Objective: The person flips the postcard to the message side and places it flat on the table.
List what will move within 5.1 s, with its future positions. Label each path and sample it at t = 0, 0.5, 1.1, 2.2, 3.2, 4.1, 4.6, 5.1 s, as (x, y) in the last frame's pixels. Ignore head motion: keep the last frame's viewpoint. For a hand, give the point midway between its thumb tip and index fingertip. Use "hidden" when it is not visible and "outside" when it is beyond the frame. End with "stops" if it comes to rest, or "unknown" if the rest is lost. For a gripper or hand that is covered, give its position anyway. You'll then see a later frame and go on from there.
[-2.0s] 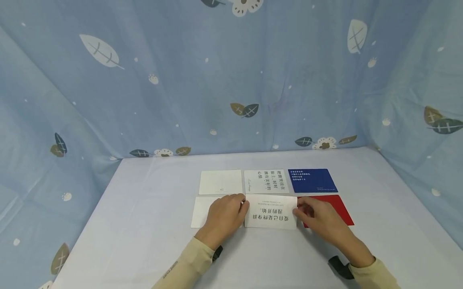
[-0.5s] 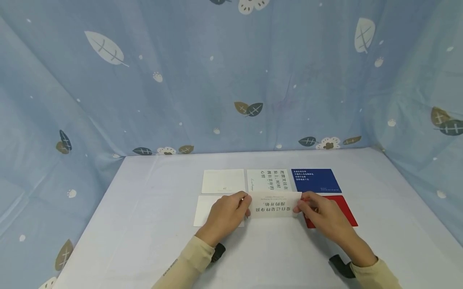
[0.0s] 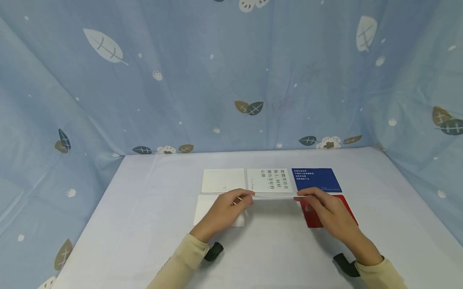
white postcard with two lines of large Chinese text: (276, 197) (276, 191) (277, 195) (275, 200) (275, 209) stops
left hand: (252, 198) (251, 193) (256, 196) (254, 204) (255, 212) (254, 213) stops
right hand: (302, 197) (302, 193) (298, 200) (295, 208) (293, 216) (293, 217) stops

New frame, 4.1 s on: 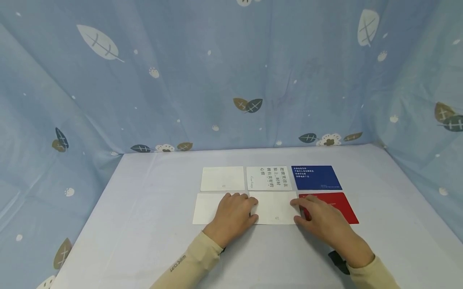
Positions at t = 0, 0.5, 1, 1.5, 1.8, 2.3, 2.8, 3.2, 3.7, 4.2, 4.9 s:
left hand: (253, 211) (252, 213) (252, 214) (250, 206) (249, 199) (247, 187) (248, 181) (248, 178) stops
right hand: (293, 215) (293, 218) (293, 219) (295, 209) (298, 201) (304, 192) (299, 184) (293, 179) (288, 176) (283, 177) (283, 178)

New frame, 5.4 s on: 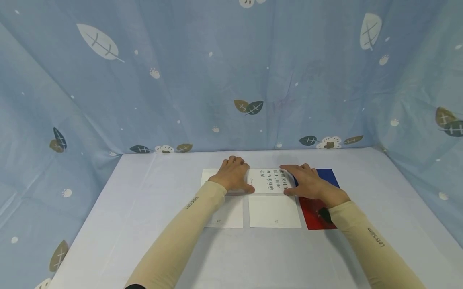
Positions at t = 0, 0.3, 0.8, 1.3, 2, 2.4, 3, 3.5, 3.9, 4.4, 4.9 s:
right hand: (282, 181) (282, 181) (282, 180) (282, 179) (286, 177) (287, 175) (291, 177) (293, 181) (295, 182) stops

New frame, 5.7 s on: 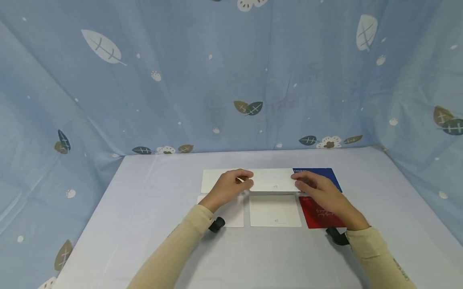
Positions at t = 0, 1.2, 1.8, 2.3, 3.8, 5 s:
left hand: (252, 181) (253, 178) (252, 180) (252, 180) (254, 181) (292, 178)
right hand: (293, 182) (293, 179) (291, 184) (289, 185) (297, 180) (332, 179)

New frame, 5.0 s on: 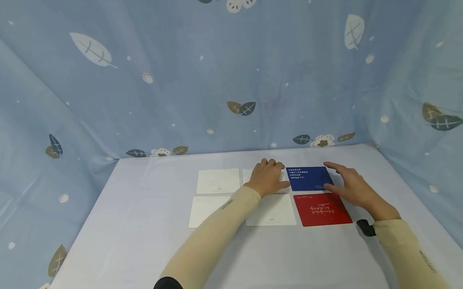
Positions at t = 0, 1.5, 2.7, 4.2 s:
blue postcard with white back: (310, 178) (310, 178) (315, 177) (323, 176)
left hand: (286, 177) (296, 179) (297, 175) (298, 174)
right hand: (325, 177) (322, 178) (323, 177) (339, 178)

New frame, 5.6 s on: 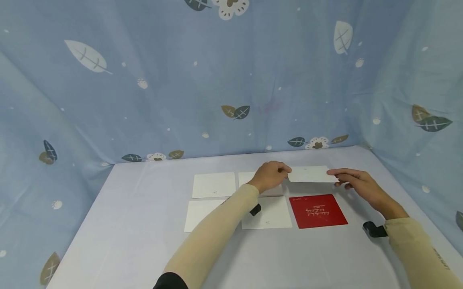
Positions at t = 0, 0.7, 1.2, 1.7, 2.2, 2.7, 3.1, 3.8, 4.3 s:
blue postcard with white back: (312, 174) (305, 177) stops
left hand: (288, 173) (287, 179) (289, 181) (289, 181) (288, 182) (287, 182) (286, 178) (299, 199) (300, 211)
right hand: (334, 175) (323, 180) (324, 183) (323, 184) (323, 185) (324, 183) (332, 175) (337, 186) (331, 204)

